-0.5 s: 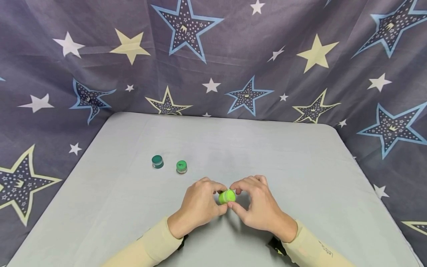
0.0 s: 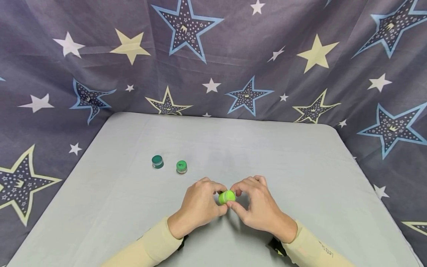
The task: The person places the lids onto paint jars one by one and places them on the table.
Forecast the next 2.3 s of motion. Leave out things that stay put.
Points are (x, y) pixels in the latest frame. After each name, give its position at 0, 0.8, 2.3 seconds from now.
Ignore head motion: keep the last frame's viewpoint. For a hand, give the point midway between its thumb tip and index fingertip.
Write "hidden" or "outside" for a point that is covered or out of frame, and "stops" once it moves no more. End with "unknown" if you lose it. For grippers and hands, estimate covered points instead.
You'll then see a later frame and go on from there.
lime green paint jar with lid: (227, 197) (225, 195) (189, 181)
left hand: (222, 199) (221, 197) (184, 184)
right hand: (223, 198) (224, 194) (229, 192)

